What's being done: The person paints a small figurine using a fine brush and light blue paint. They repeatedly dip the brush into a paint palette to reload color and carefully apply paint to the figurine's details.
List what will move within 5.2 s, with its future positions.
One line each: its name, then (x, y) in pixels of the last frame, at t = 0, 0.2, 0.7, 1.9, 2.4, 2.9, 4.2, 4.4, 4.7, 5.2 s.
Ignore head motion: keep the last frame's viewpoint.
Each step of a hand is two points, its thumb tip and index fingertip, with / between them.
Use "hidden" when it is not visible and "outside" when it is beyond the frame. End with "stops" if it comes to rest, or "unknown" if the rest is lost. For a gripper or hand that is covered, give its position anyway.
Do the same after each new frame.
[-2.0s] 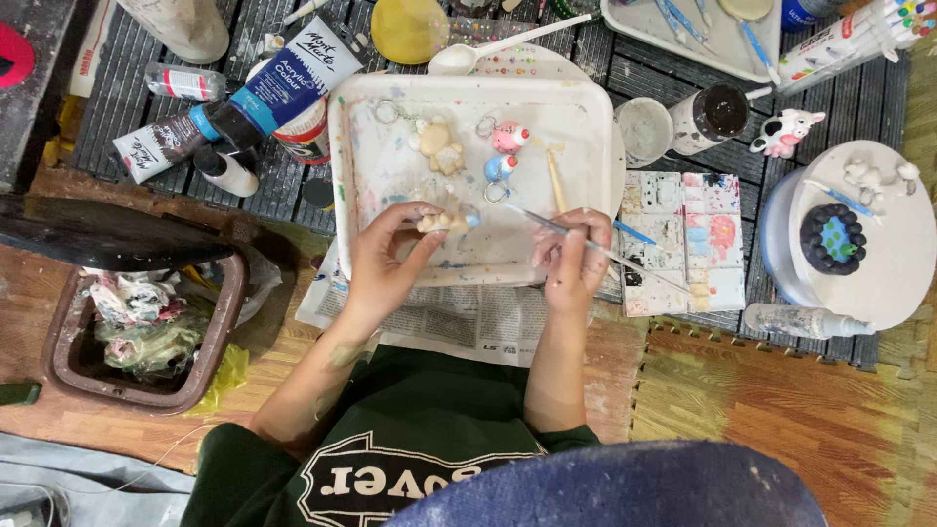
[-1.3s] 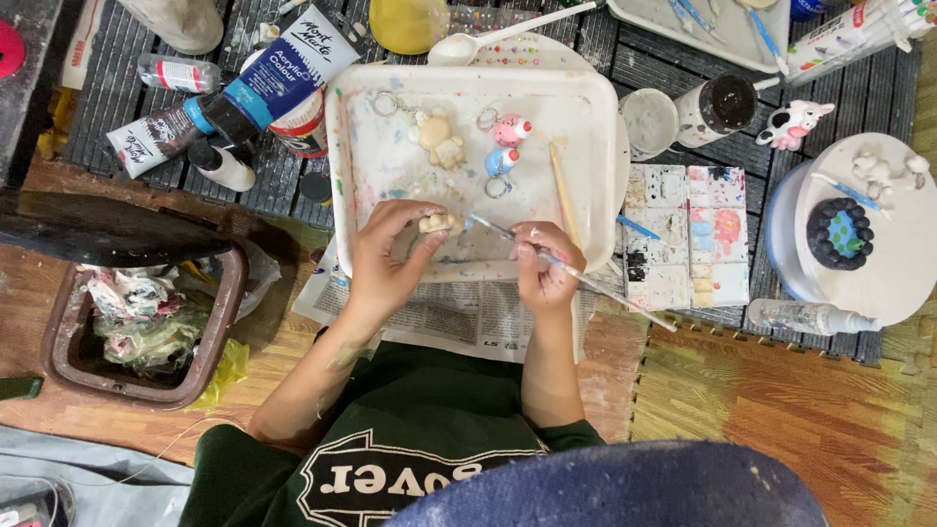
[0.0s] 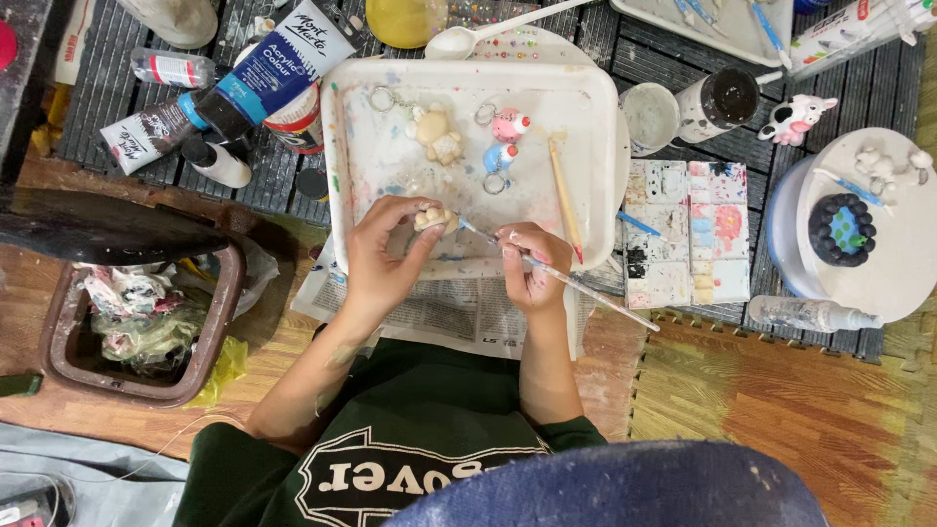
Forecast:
long fine paintbrush: (559, 275) (559, 276) (558, 273) (558, 273) (560, 269) (563, 273) (503, 279) (499, 271) (497, 269) (520, 265)
left hand: (438, 227)/(433, 206) (437, 227)/(433, 206) (437, 228)/(431, 207) (435, 227)/(429, 205) (432, 226)/(425, 203) (423, 223)/(420, 201) (407, 212)/(407, 193) (405, 212)/(405, 194) (408, 214)/(409, 195) (425, 226)/(421, 209)
right hand: (507, 240)/(512, 237) (507, 241)/(511, 237) (513, 240)/(517, 234) (507, 240)/(507, 240) (512, 239)/(511, 233) (520, 230)/(513, 221) (446, 244)/(484, 240) (448, 235)/(486, 234) (449, 239)/(484, 234) (474, 228)/(513, 233)

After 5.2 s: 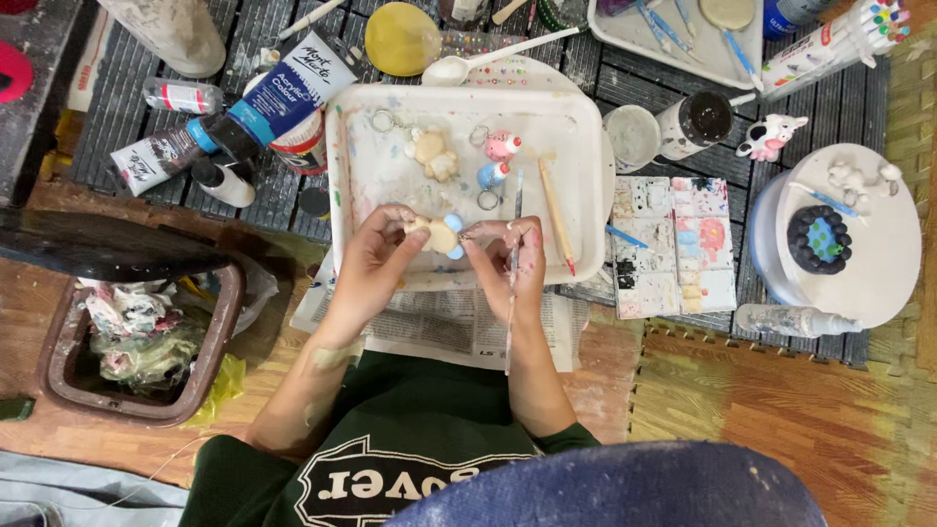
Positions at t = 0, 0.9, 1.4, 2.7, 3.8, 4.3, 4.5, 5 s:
cream figurine with blue ears: (436, 234) (451, 246) (452, 240) (445, 230) stops
long fine paintbrush: (514, 272) (530, 275) (534, 270) (521, 270) (579, 248) (583, 251) (572, 244) (575, 247)
left hand: (423, 237)/(419, 221) (433, 247)/(433, 227) (437, 254)/(438, 223) (428, 235)/(427, 213) stops
right hand: (469, 238)/(506, 241) (487, 244)/(520, 245) (488, 242)/(523, 245) (486, 234)/(513, 233) (535, 237)/(535, 230) (543, 238)/(538, 234) (533, 238)/(530, 232) (544, 237)/(539, 229)

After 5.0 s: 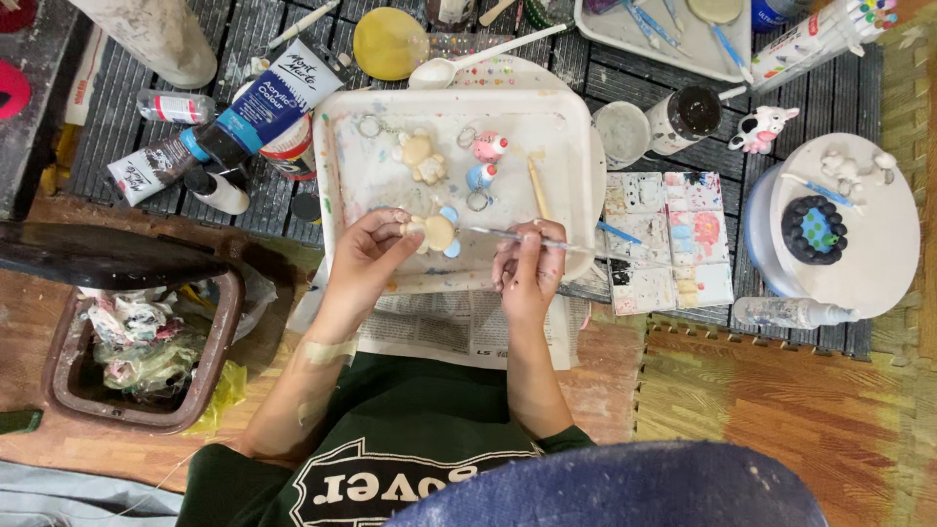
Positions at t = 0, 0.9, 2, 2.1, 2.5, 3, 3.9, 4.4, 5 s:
long fine paintbrush: (564, 246) (572, 255) (515, 270) (498, 278) (497, 276) (501, 275) (505, 273) (552, 264) (556, 261)
left hand: (414, 241)/(410, 221) (413, 238)/(410, 214) (413, 242)/(406, 219) (412, 242)/(405, 220) (421, 249)/(411, 229) (421, 250)/(411, 227) (429, 261)/(410, 226) (412, 237)/(400, 217) (413, 240)/(399, 223)
right hand: (533, 237)/(529, 229) (524, 248)/(523, 243) (504, 237)/(508, 230) (482, 240)/(502, 239) (465, 248)/(495, 247) (469, 244)/(500, 247) (473, 244)/(503, 247) (541, 243)/(525, 237) (524, 242)/(513, 245)

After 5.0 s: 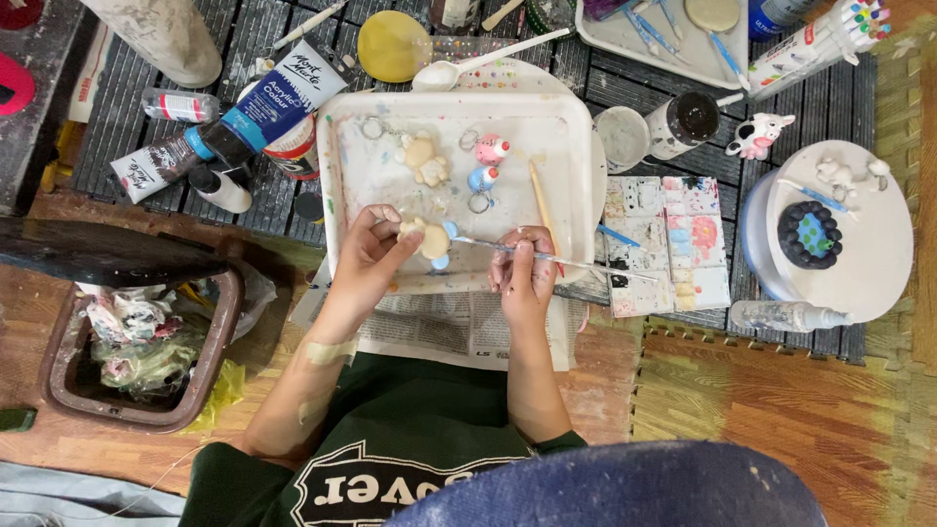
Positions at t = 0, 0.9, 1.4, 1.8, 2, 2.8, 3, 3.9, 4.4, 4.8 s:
cream figurine with blue ears: (429, 239) (431, 248) (447, 252) (474, 248) (475, 249) (464, 235) stops
long fine paintbrush: (556, 259) (504, 276) (514, 280) (534, 291) (533, 285) (531, 269) (548, 274) (585, 248) (570, 243) (581, 233)
left hand: (415, 238)/(401, 221) (420, 256)/(393, 239) (433, 271)/(417, 236) (424, 237)/(447, 271) (450, 243)/(460, 252) (447, 235)/(449, 235) (446, 232)/(449, 233) (446, 237)/(443, 238) (449, 231)/(448, 231) (450, 235)/(453, 228)
right hand: (525, 241)/(514, 243) (446, 262)/(491, 247) (460, 264)/(503, 248) (487, 256)/(528, 272) (490, 255)/(522, 276) (492, 241)/(526, 245) (517, 233)/(545, 238) (566, 244)/(560, 245) (543, 241)/(550, 236) (541, 233)/(547, 226)

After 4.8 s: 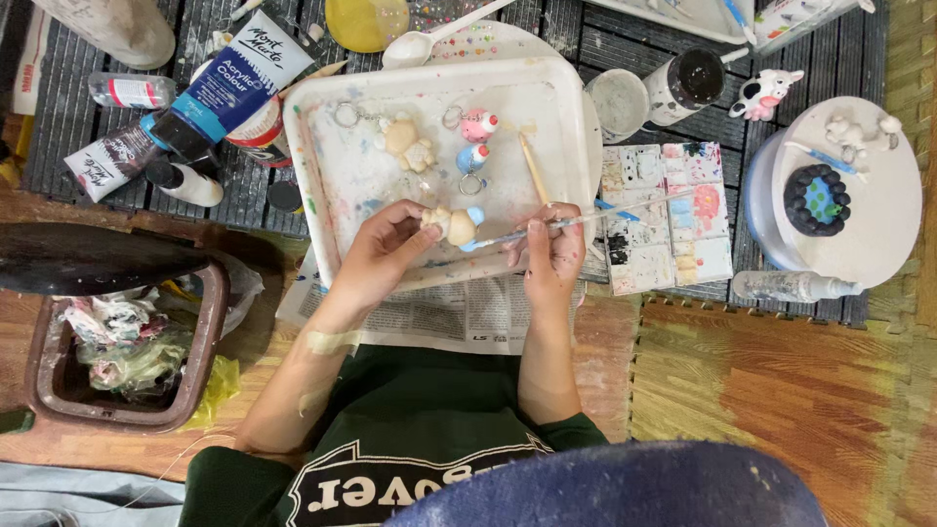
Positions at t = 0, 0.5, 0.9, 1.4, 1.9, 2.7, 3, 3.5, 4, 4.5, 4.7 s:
cream figurine with blue ears: (454, 225) (456, 230) (457, 232) (457, 234) (453, 230) (452, 232) (451, 230) (450, 230) (450, 230) (436, 216) (436, 214)
long fine paintbrush: (578, 220) (582, 213) (580, 210) (574, 202) (583, 211) (590, 213) (577, 220) (567, 227) (569, 230) (584, 248) (577, 246)
left hand: (439, 229)/(442, 221) (441, 232)/(446, 224) (440, 236)/(444, 228) (441, 239)/(445, 229) (440, 232)/(443, 224) (441, 233)/(444, 226) (438, 231)/(441, 223) (436, 232)/(438, 223) (438, 231)/(439, 225) (418, 213)/(432, 208) (419, 213)/(432, 206)
right hand: (536, 221)/(543, 213) (534, 219)/(540, 211) (531, 217)/(537, 210) (525, 213)/(531, 209) (549, 212)/(553, 211) (534, 217)/(543, 211) (541, 219)/(547, 217) (536, 223)/(543, 222) (539, 225)/(548, 222) (548, 233)/(548, 230) (535, 234)/(537, 232)

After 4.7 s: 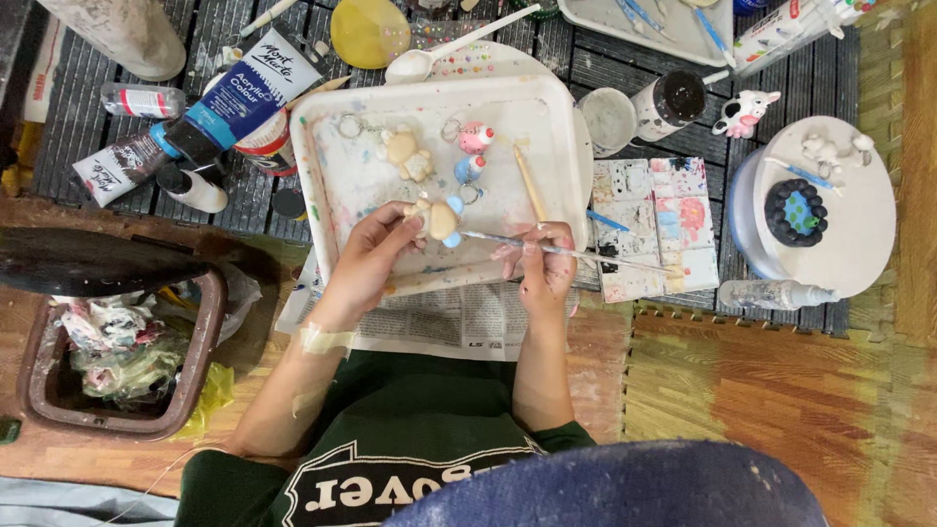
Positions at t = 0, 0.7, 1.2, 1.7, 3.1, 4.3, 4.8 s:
left hand: (421, 218)/(432, 213) (423, 221)/(433, 214) (421, 220)/(431, 215) (422, 222)/(428, 222) (433, 233)/(420, 229) stops
right hand: (530, 241)/(532, 239) (538, 245)/(532, 242) (535, 243)/(527, 239) (545, 239)/(536, 239) (551, 232)/(542, 230) (546, 240)/(531, 240) (537, 240)/(525, 235)

